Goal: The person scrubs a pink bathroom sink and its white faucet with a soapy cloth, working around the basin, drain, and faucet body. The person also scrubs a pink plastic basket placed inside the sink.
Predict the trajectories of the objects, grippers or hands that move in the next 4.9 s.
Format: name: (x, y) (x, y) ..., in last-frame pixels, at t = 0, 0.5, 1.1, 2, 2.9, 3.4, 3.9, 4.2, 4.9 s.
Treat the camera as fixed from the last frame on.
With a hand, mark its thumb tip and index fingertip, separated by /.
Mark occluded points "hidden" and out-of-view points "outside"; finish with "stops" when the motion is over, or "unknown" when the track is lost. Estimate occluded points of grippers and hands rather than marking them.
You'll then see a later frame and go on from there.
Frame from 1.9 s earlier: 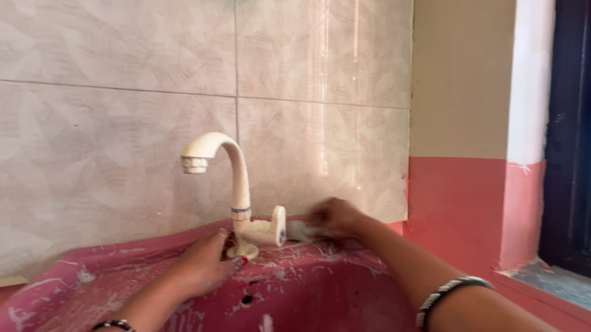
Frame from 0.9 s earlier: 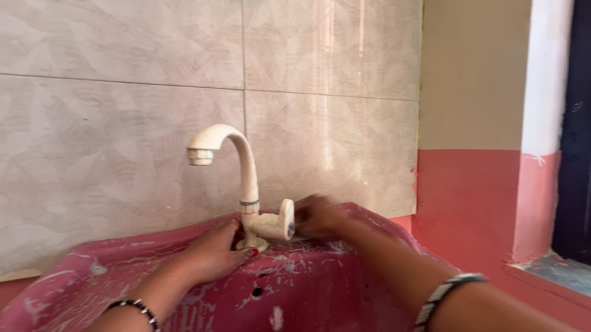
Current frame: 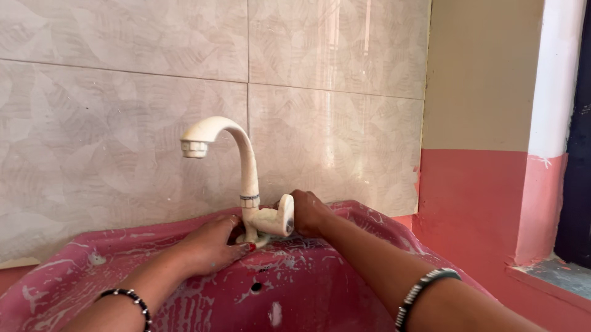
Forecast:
soapy grey-green cloth: hidden hidden hidden (284, 261) outside (274, 319) (263, 293) (269, 324) (235, 328)
left hand: (251, 248)/(243, 235) (247, 249)/(241, 215) (250, 249)/(239, 219) (244, 314)/(241, 235) (240, 308)/(240, 232) (249, 279)/(243, 237) (239, 254)/(245, 241) (238, 260)/(247, 242) (243, 237)/(234, 224)
right hand: (286, 226)/(286, 214) (287, 229)/(283, 212) (292, 228)/(291, 215) (284, 258)/(287, 251) (290, 308)/(286, 296) (282, 309)/(280, 298) (275, 300)/(278, 290) (277, 311)/(277, 292) outside/(252, 326)

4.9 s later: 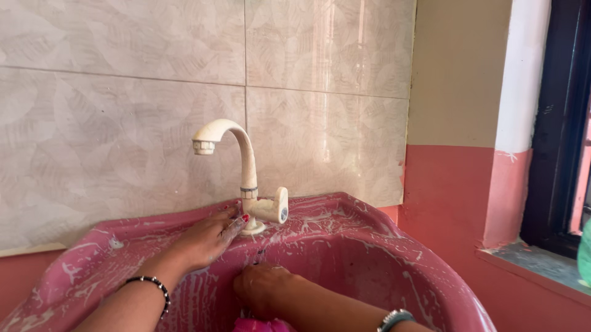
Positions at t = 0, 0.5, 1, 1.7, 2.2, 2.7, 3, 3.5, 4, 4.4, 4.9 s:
soapy grey-green cloth: (237, 295) (215, 296) (205, 283) (214, 256) (217, 228) (135, 239) (103, 284) outside outside outside outside
left hand: (244, 218)/(236, 208) (233, 207)/(234, 209) (227, 193)/(233, 209) (220, 196)/(234, 216) (168, 238)/(180, 229) (90, 259)/(105, 236) (84, 290)/(99, 258) outside outside outside (81, 312)/(132, 279)
right hand: (252, 305)/(251, 294) (227, 292)/(227, 282) (216, 289)/(218, 279) (218, 248)/(226, 237) (218, 225)/(220, 233) (102, 282)/(102, 258) outside/(81, 305) outside outside outside outside/(131, 316)

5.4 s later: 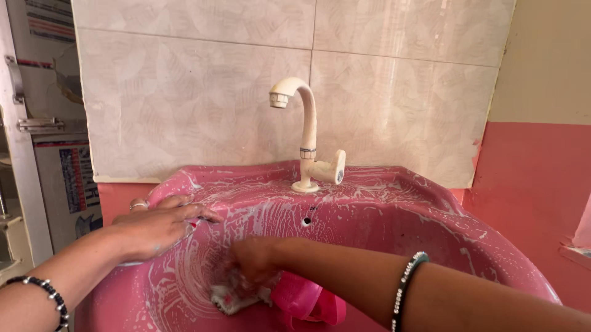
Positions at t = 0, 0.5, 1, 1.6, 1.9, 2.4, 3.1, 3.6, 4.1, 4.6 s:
soapy grey-green cloth: (235, 296) (241, 307) (267, 296) (200, 255) (210, 263) (208, 261) (198, 259) (200, 276) (233, 286) (238, 284)
left hand: (183, 223)/(214, 213) (182, 227)/(217, 217) (182, 228)/(217, 219) (189, 223)/(212, 216) (187, 227)/(215, 219) (192, 222)/(207, 215) (195, 220)/(198, 206) (192, 213)/(201, 216) (191, 223)/(196, 210) (193, 226)/(207, 220)
right hand: (227, 290)/(220, 284) (259, 301)/(247, 300) (265, 291)/(253, 284) (226, 279)/(204, 266) (240, 268)/(211, 266) (243, 268)/(212, 269) (230, 266)/(196, 268) (234, 275)/(207, 274) (246, 276)/(231, 275) (258, 277)/(240, 277)

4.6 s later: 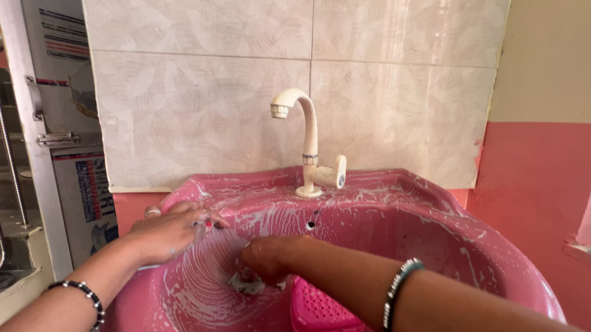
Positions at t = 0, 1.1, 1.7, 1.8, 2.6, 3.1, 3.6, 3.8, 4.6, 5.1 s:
soapy grey-green cloth: (247, 283) (203, 197) (195, 240) (194, 262) (201, 277) (206, 286) (292, 287) (248, 261) (301, 261) (315, 276)
left hand: (202, 227)/(216, 220) (199, 185)/(192, 192) (191, 230)/(192, 215) (188, 247)/(197, 235) (200, 246)/(211, 214) (218, 216)/(236, 192) (219, 210)/(225, 193) (216, 218)/(229, 197) (274, 216)/(291, 191) (280, 211)/(297, 186)
right hand: (266, 276)/(248, 276) (208, 206)/(206, 194) (185, 252)/(195, 226) (184, 272)/(198, 250) (211, 296)/(213, 313) (213, 287)/(208, 285) (287, 283)/(269, 287) (291, 274)/(259, 275) (326, 271)/(305, 267) (337, 281)/(317, 278)

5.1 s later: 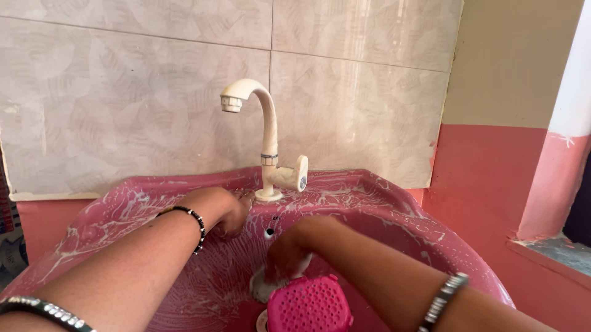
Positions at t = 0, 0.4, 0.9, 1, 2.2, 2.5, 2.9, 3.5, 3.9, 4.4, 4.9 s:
soapy grey-green cloth: (266, 284) (281, 281) (244, 300) (243, 299) (228, 291) (305, 273) (346, 247) (364, 289) (356, 326) hidden hidden
pink perforated plastic basket: (308, 306) (308, 306) (308, 306) (308, 306) (308, 306) (308, 306) (308, 306) (310, 312) (244, 298) (236, 299) (235, 299)
left hand: (229, 216)/(249, 188) (232, 215)/(253, 187) (223, 227)/(251, 186) (223, 228)/(251, 185) (231, 220)/(254, 184) (231, 228)/(253, 188) (288, 245)/(288, 237) outside/(302, 313) (279, 309)/(279, 282) (271, 305)/(278, 283) (268, 303)/(279, 281)
right hand: (289, 288)/(269, 286) (286, 291)/(267, 291) (263, 289)/(248, 289) (265, 289)/(251, 290) (245, 293)/(235, 290) (307, 280)/(311, 280) (342, 260)/(342, 257) (364, 299)/(344, 289) (363, 316)/(344, 312) (353, 289)/(341, 280) (348, 300)/(328, 288)

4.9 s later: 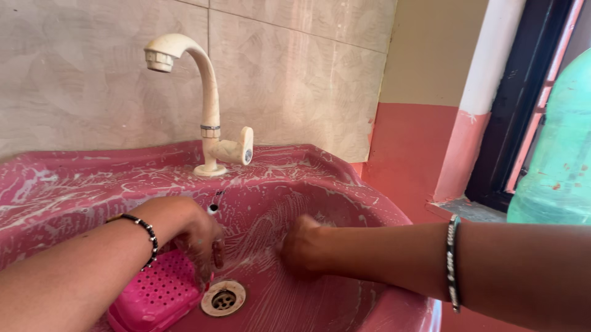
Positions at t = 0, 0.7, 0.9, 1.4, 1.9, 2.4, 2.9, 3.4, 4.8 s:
soapy grey-green cloth: hidden (247, 274) (251, 274) (260, 274) (241, 300) (218, 301) (220, 285) outside (202, 330)
pink perforated plastic basket: (157, 292) (149, 288) (140, 285) (135, 286) (141, 296) (135, 303) (134, 301) (101, 240) (104, 242)
left hand: (202, 292)/(218, 268) (191, 285)/(205, 267) (178, 282)/(191, 271) (179, 276)/(185, 260) (167, 272)/(163, 251) (168, 315)/(150, 289) outside/(171, 252) (114, 262)/(148, 181) (133, 253)/(139, 194)
right hand: (290, 280)/(271, 270) (254, 297)/(225, 301) (231, 326)/(216, 330) (243, 275)/(228, 264) (218, 322)/(219, 323) (208, 316)/(196, 311) (200, 287)/(192, 277) outside outside/(189, 330)

